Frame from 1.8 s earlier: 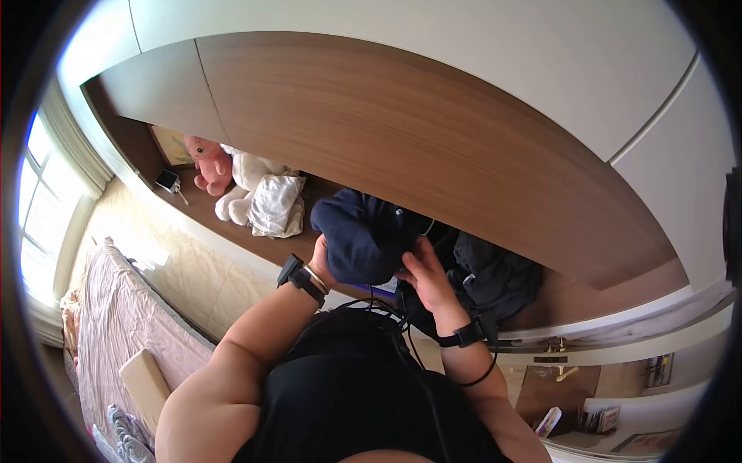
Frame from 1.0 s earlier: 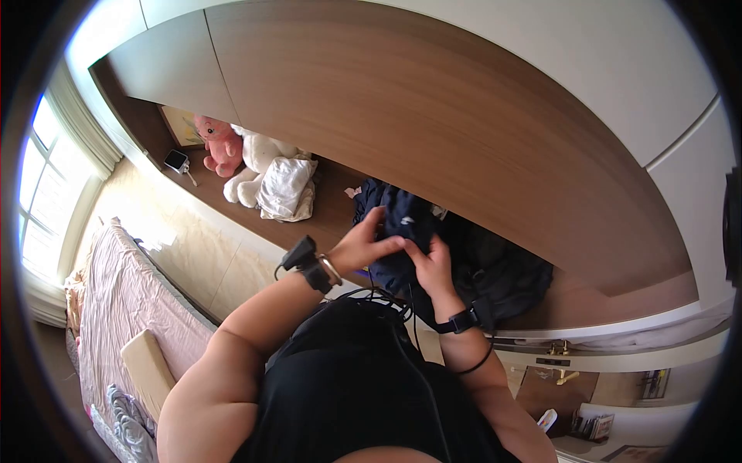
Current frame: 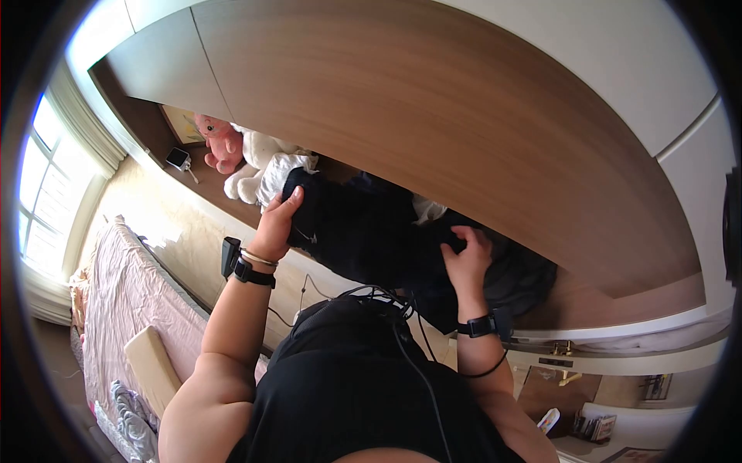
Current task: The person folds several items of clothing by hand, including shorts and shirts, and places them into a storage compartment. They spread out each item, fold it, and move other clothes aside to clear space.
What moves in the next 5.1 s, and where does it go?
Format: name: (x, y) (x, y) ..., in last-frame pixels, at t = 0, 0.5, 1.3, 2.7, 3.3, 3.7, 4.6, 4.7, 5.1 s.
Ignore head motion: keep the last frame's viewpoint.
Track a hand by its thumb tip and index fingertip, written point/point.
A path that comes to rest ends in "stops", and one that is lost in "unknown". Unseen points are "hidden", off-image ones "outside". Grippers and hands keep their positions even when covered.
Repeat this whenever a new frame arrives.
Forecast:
navy blue shorts: (371, 235) (338, 235) (101, 211) (86, 255) (91, 237) (74, 238) (98, 240) (104, 239) (83, 249)
left hand: (296, 186)/(311, 186) (287, 209)/(271, 201) unknown
right hand: (447, 246)/(457, 232) (385, 286)/(392, 266) (182, 252)/(194, 200) (93, 172)/(92, 180) (134, 186)/(139, 183) (128, 214)/(130, 195) (117, 138)/(120, 137) (118, 151)/(122, 148) (89, 207)/(96, 187)

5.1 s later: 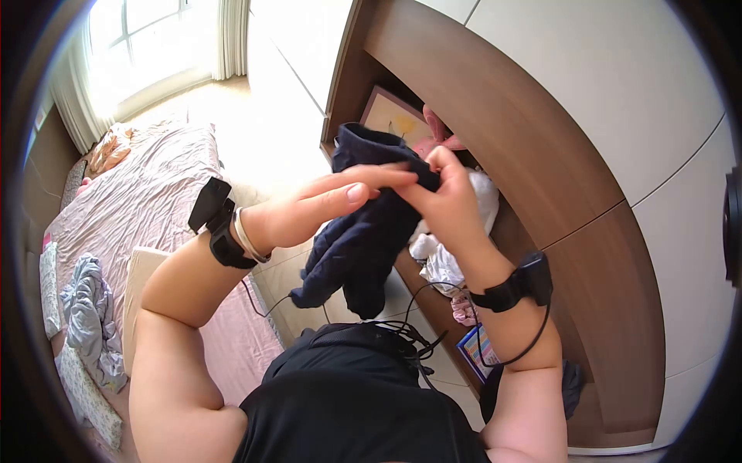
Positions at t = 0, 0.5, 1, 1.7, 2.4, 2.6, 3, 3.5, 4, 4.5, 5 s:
navy blue shorts: (362, 226) (419, 224) (461, 273) (487, 317) (450, 336) (465, 326) (456, 291) (444, 294) (470, 330) (516, 337) (556, 329)
left hand: (364, 188)/(406, 177) (362, 251)/(348, 209) (358, 244)/(380, 251) (401, 273)/(414, 287) (364, 295)/(366, 278) (382, 293)/(386, 282) (450, 237)/(483, 258) (424, 248)/(464, 240) (424, 294)/(442, 274) (481, 264)/(474, 265) (529, 248)/(540, 256)
right hand: (395, 182)/(423, 175) (489, 197)/(516, 194) (540, 258)/(570, 267) (561, 320)/(578, 331) (521, 367)/(532, 366) (548, 363)/(531, 340) (516, 333)/(491, 307) (482, 312)/(442, 299) (485, 377)/(490, 352) (544, 383)/(546, 371) (579, 374)/(585, 364)

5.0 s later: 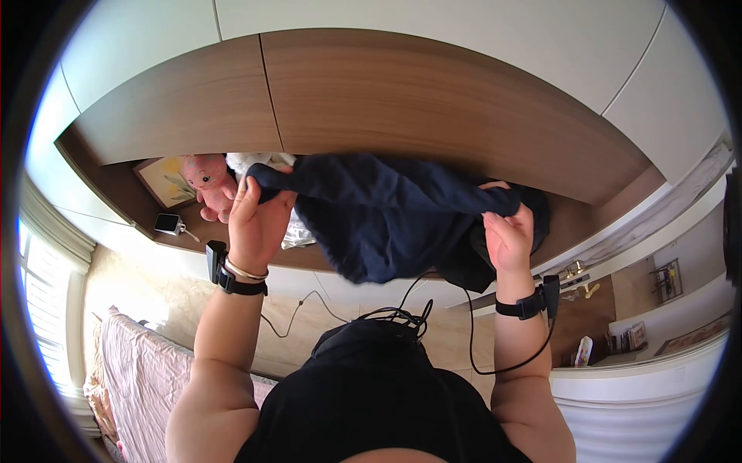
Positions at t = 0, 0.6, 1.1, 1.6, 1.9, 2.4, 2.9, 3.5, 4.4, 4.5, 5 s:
navy blue shorts: (380, 211) (383, 241) (380, 227) (378, 224) (393, 215) (390, 224) (325, 239) (208, 247) (335, 202) (342, 209) (354, 216)
pink garment: (348, 219) (348, 219) (348, 219) (348, 219) (348, 219) (348, 219) (348, 219) (340, 221) (518, 292) (519, 292) (504, 250)
left hand: (250, 180)/(273, 169) (301, 270)/(313, 268) (335, 236)/(321, 229) (374, 248)/(376, 253) (381, 239)/(377, 230) (381, 246)/(383, 229) (345, 294)/(334, 251) (184, 267)/(198, 256) (333, 209)/(330, 204) (340, 221)/(334, 221) (360, 243)/(370, 249)
right hand: (491, 215)/(485, 198) (431, 285)/(431, 283) (416, 228)/(422, 211) (405, 241)/(404, 232) (421, 233)/(416, 225) (410, 265)/(380, 211) (352, 266)/(344, 243) (349, 230)/(347, 202) (537, 293)/(538, 286) (544, 290)/(541, 286) (525, 245)/(530, 257)

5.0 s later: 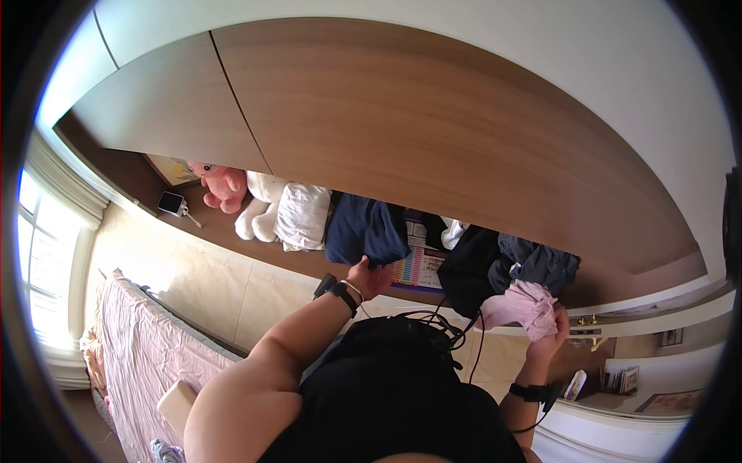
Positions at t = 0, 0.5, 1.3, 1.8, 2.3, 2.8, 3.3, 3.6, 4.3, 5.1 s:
navy blue shorts: (366, 231) (361, 231) (324, 227) stops
pink garment: (524, 308) (509, 301) (418, 265) (413, 243) (425, 244) (451, 265) (406, 264) (383, 245) (355, 250) (398, 253)
left hand: (371, 255)/(381, 264) (387, 248)/(392, 224) (390, 274)/(403, 242) (341, 186)/(355, 175) (312, 215)/(305, 229) (407, 248)/(411, 239) (362, 201)/(385, 207) (354, 205)/(396, 215) (285, 198)/(343, 197) (347, 239)/(352, 232)
right hand: (547, 308)/(549, 321) (528, 304)/(536, 317) (455, 265)/(448, 259) (446, 241)/(445, 241) (487, 250)/(491, 245) (488, 230)/(445, 216) (501, 255)/(459, 255) (457, 258)/(451, 261) (417, 253)/(400, 244) (405, 265)/(407, 219)

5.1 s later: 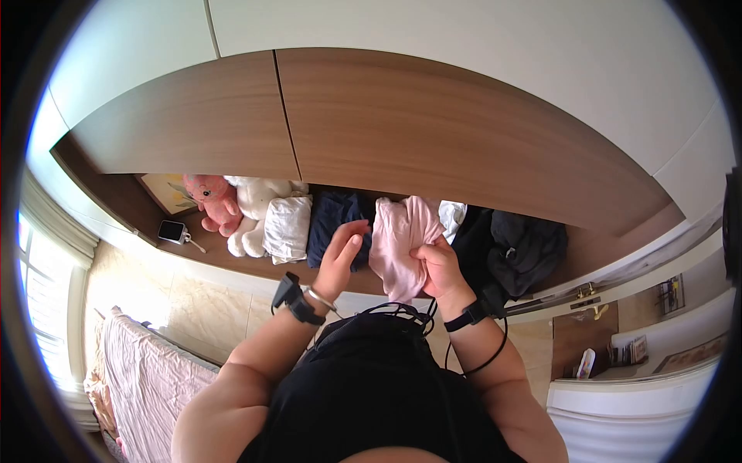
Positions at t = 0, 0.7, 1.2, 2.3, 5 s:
pink garment: (405, 243) (379, 244) (378, 233) (328, 231) (368, 234)
white garment: (452, 218) (452, 218) (452, 218) (452, 218) (457, 273)
left hand: (357, 237)/(361, 231) (372, 227)/(370, 219) (350, 225)/(355, 199) (310, 268)/(313, 263) (438, 267)/(442, 260)
right hand: (413, 253)/(408, 213) (408, 238)/(413, 208) (407, 229)/(408, 212) (352, 267)/(354, 261) (484, 264)/(469, 247)

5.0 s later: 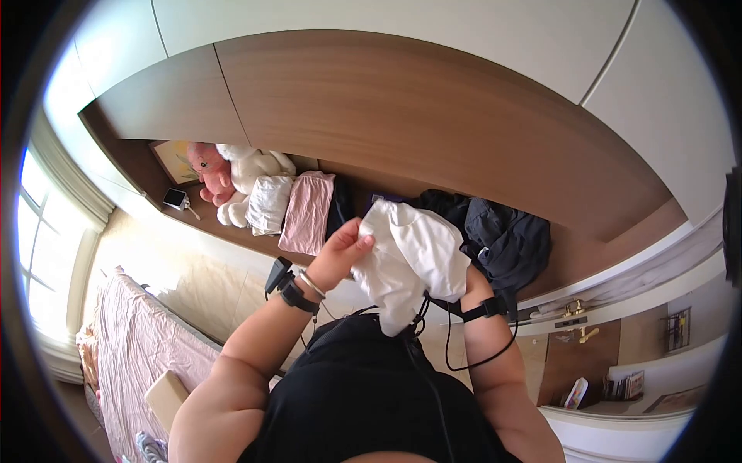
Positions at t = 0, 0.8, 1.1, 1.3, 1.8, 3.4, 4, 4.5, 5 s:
white garment: (406, 257) (311, 237) (312, 218) (312, 214) (317, 222) (281, 266) (291, 251) (274, 233) (270, 202)
left hand: (372, 241)/(379, 236) (292, 215)/(285, 196) (299, 202)/(291, 184) (302, 186)/(296, 174) (311, 211)/(327, 208) (261, 243)/(268, 239) (234, 226)/(246, 226) (265, 227)/(278, 223) (278, 203)/(278, 183)
right hand: (430, 249)/(420, 231) (353, 224)/(366, 212) (346, 201)/(356, 192) (339, 191)/(351, 182) (320, 205)/(336, 202) (289, 261)/(289, 250) (304, 248)/(302, 239) (289, 243)/(293, 220) (394, 250)/(398, 240)

